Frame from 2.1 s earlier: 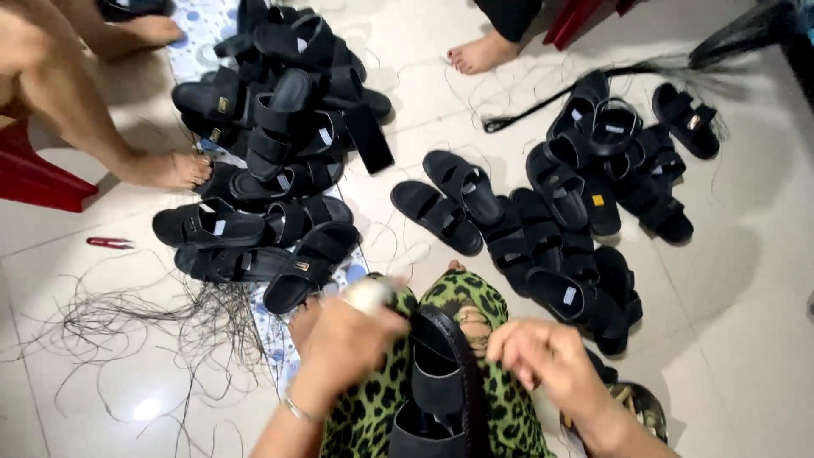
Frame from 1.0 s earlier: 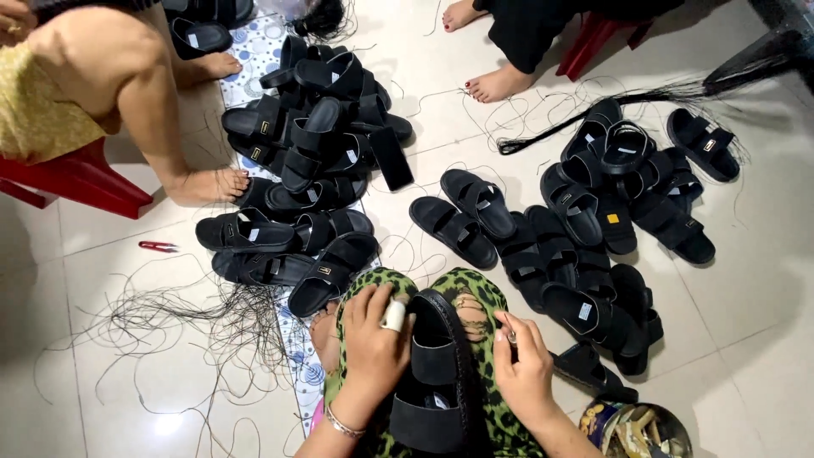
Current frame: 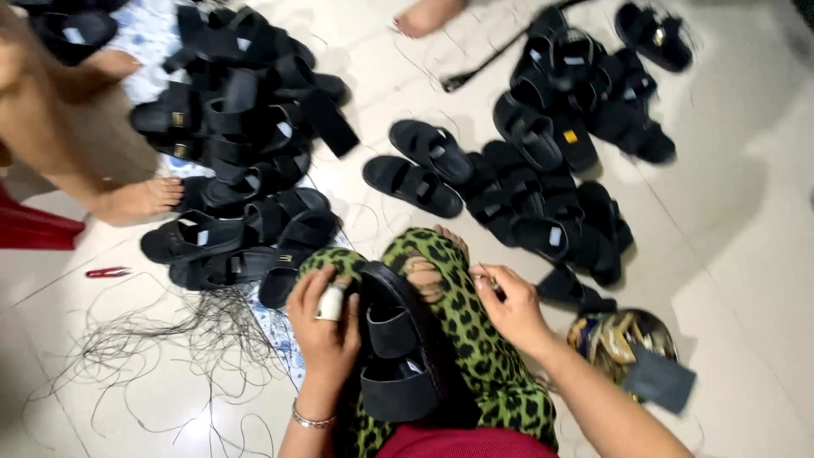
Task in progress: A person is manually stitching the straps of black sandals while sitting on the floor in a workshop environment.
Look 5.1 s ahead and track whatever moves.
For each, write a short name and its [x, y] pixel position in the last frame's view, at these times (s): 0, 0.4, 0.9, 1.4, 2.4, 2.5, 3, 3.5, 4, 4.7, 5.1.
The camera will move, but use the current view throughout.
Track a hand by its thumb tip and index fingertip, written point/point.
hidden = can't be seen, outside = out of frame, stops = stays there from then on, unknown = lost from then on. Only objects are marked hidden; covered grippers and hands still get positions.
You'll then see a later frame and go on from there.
smartphone in a red case with black strap mount: hidden hidden hidden hidden hidden hidden hidden outside outside [422, 189] [388, 179]
black two-strap sandal: [397, 346] [396, 350] [404, 346] [405, 342] [399, 328] stops
small stitching awl: [493, 286] [528, 338] [603, 348] [615, 348] hidden hidden hidden hidden hidden hidden hidden
left hand: [356, 295]/[348, 275] [351, 295]/[347, 278] [346, 292]/[343, 277] [352, 291]/[346, 271] [222, 341]/[214, 337] [208, 335]/[206, 334] [319, 289]/[293, 263] [345, 269]/[332, 250] [343, 266]/[329, 249] [364, 186]/[360, 195] [345, 186]/[341, 200]
right hand: [480, 286]/[473, 270] [526, 340]/[520, 326] [601, 364]/[595, 352] [613, 359]/[619, 362] [511, 275]/[507, 258] [508, 273]/[502, 258] [525, 201]/[513, 193] outside [544, 2]/[517, 5] [477, 105]/[433, 116] [415, 199]/[398, 96]

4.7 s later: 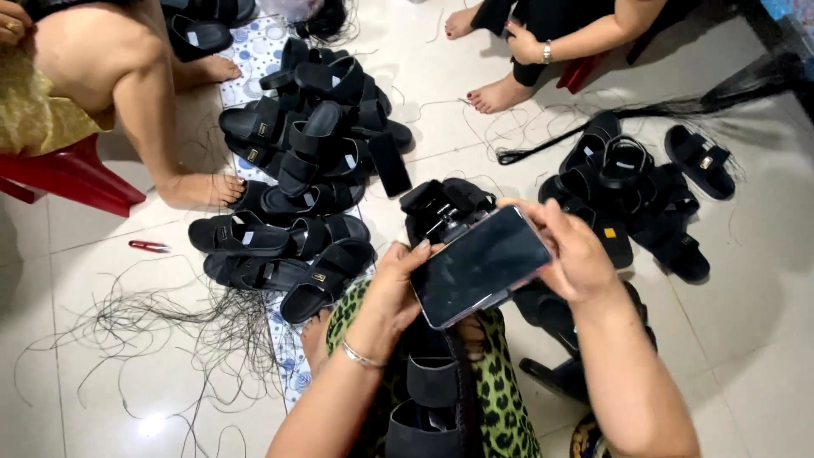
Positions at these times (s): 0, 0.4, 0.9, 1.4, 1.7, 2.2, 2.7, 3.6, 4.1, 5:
smartphone in a red case with black strap mount: [480, 266] [454, 251] [440, 229] [447, 237] [448, 247] [449, 237] [454, 237] [449, 227] [449, 228] [442, 237]
left hand: [424, 247]/[417, 253] [406, 242]/[399, 254] [395, 238]/[397, 234] [382, 235]/[394, 228] [386, 240]/[388, 245] [385, 239]/[390, 238] [396, 247]/[406, 225] [384, 240]/[397, 225] [386, 240]/[396, 225] [380, 237]/[383, 241]
right hand: [547, 208]/[503, 205] [479, 277]/[481, 185] [494, 228]/[478, 193] [494, 223]/[469, 204] [490, 234]/[474, 220] [493, 219]/[481, 212] [465, 210]/[472, 201] [477, 224]/[476, 204] [477, 220]/[475, 203] [488, 218]/[479, 218]

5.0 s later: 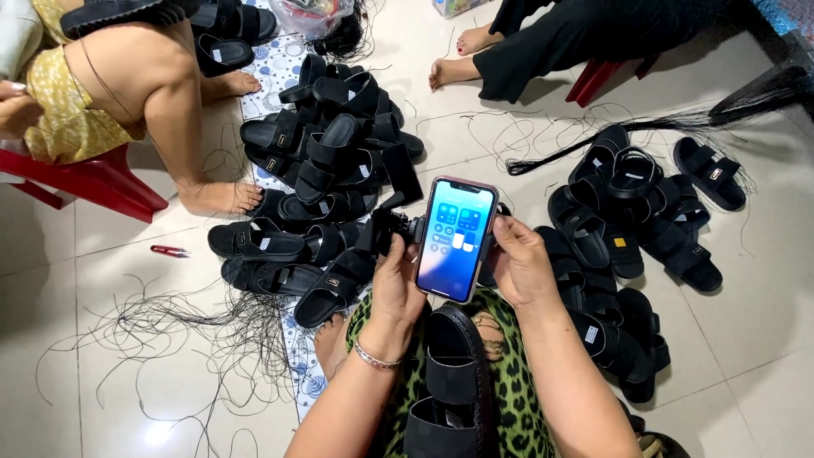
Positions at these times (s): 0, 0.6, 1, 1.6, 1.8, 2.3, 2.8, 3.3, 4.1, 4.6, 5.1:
smartphone in a red case with black strap mount: [455, 239] [465, 237] [466, 239] [470, 239] [467, 240] [478, 232] [469, 233] [469, 234] [467, 235] [471, 237] [448, 219]
left hand: [394, 240]/[397, 244] [403, 240]/[405, 231] [403, 242]/[406, 232] [408, 239]/[418, 230] [407, 241]/[413, 229] [405, 239]/[414, 228] [410, 239]/[415, 221] [413, 242]/[413, 225] [419, 245]/[412, 227] [415, 237]/[422, 230] [392, 233]/[393, 234]
right hand: [500, 221]/[491, 222] [506, 218]/[500, 220] [508, 224]/[502, 223] [512, 224]/[510, 222] [509, 225]/[506, 224] [505, 195]/[502, 211] [490, 215]/[491, 203] [485, 221]/[496, 201] [494, 214]/[496, 196] [493, 209]/[501, 202] [478, 228]/[486, 196]

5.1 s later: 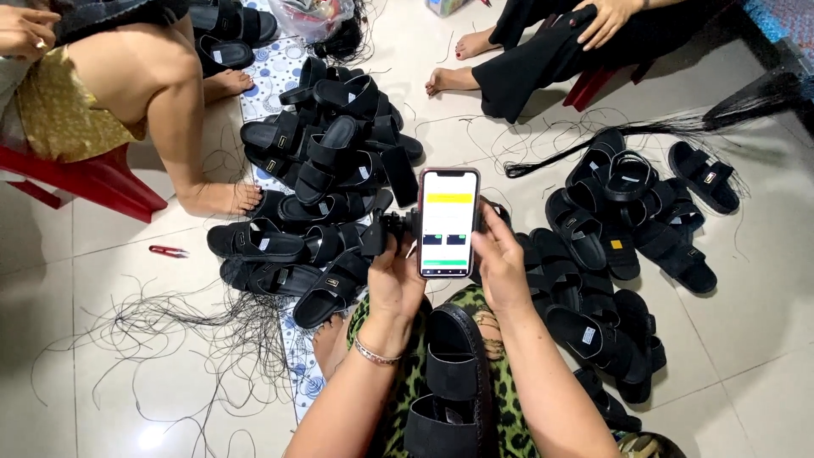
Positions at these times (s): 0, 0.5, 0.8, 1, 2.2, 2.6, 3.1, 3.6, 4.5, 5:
smartphone in a red case with black strap mount: [448, 223] [445, 217] [444, 219] [443, 220] [445, 222] [445, 223] [445, 223] [444, 224] [462, 232] [457, 233]
left hand: [392, 237]/[394, 237] [389, 236]/[388, 241] [387, 236]/[387, 241] [387, 238]/[388, 242] [389, 240]/[391, 241] [390, 241]/[391, 241] [390, 241]/[389, 241] [390, 242]/[390, 239] [404, 239]/[410, 234] [400, 238]/[406, 235]
right hand: [477, 231]/[485, 200] [434, 258]/[475, 203] [435, 256]/[475, 204] [442, 252]/[473, 203] [454, 248]/[475, 207] [455, 248]/[475, 208] [455, 248]/[475, 209] [455, 246]/[474, 209] [456, 231]/[479, 214] [461, 236]/[476, 211]

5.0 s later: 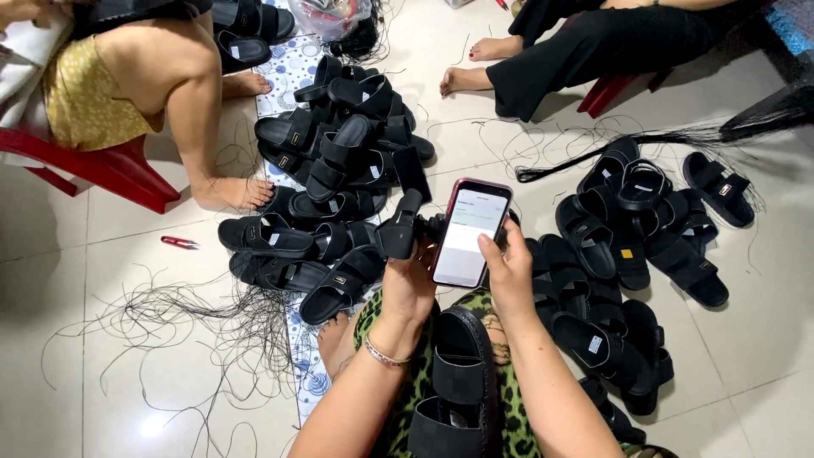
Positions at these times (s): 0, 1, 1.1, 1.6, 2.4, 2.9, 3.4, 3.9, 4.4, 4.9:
smartphone in a red case with black strap mount: [471, 234] [466, 232] [465, 231] [456, 224] [453, 223] [454, 223] [456, 224] [467, 230] stops
left hand: [413, 237]/[419, 234] [408, 236]/[413, 235] [406, 236]/[411, 235] [397, 235]/[397, 240] [395, 237]/[393, 239] [397, 238]/[395, 240] [400, 240]/[397, 236] [405, 237]/[406, 239] [410, 233]/[416, 234] [410, 236]/[416, 238]
right hand: [475, 237]/[490, 213] [468, 240]/[490, 209] [469, 240]/[490, 207] [461, 262]/[492, 205] [455, 266]/[489, 202] [461, 259]/[490, 204] [492, 237]/[492, 204] [507, 232]/[490, 218] [465, 247]/[490, 213] [492, 237]/[495, 215]

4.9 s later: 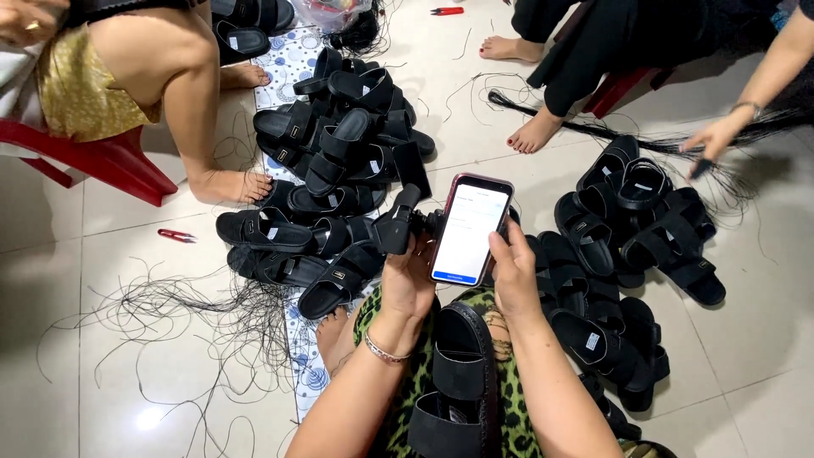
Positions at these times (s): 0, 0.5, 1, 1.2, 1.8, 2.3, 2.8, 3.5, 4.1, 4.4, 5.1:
left hand: [410, 232]/[416, 234] [405, 230]/[409, 234] [402, 236]/[402, 233] stops
right hand: [493, 234]/[496, 211] [495, 230]/[490, 209] [467, 257]/[498, 206] [458, 265]/[498, 202] [450, 272]/[499, 199] [446, 276]/[496, 201] [449, 273]/[496, 200] [463, 259]/[494, 200] [469, 251]/[495, 200] [472, 249]/[495, 201] [482, 241]/[494, 199]

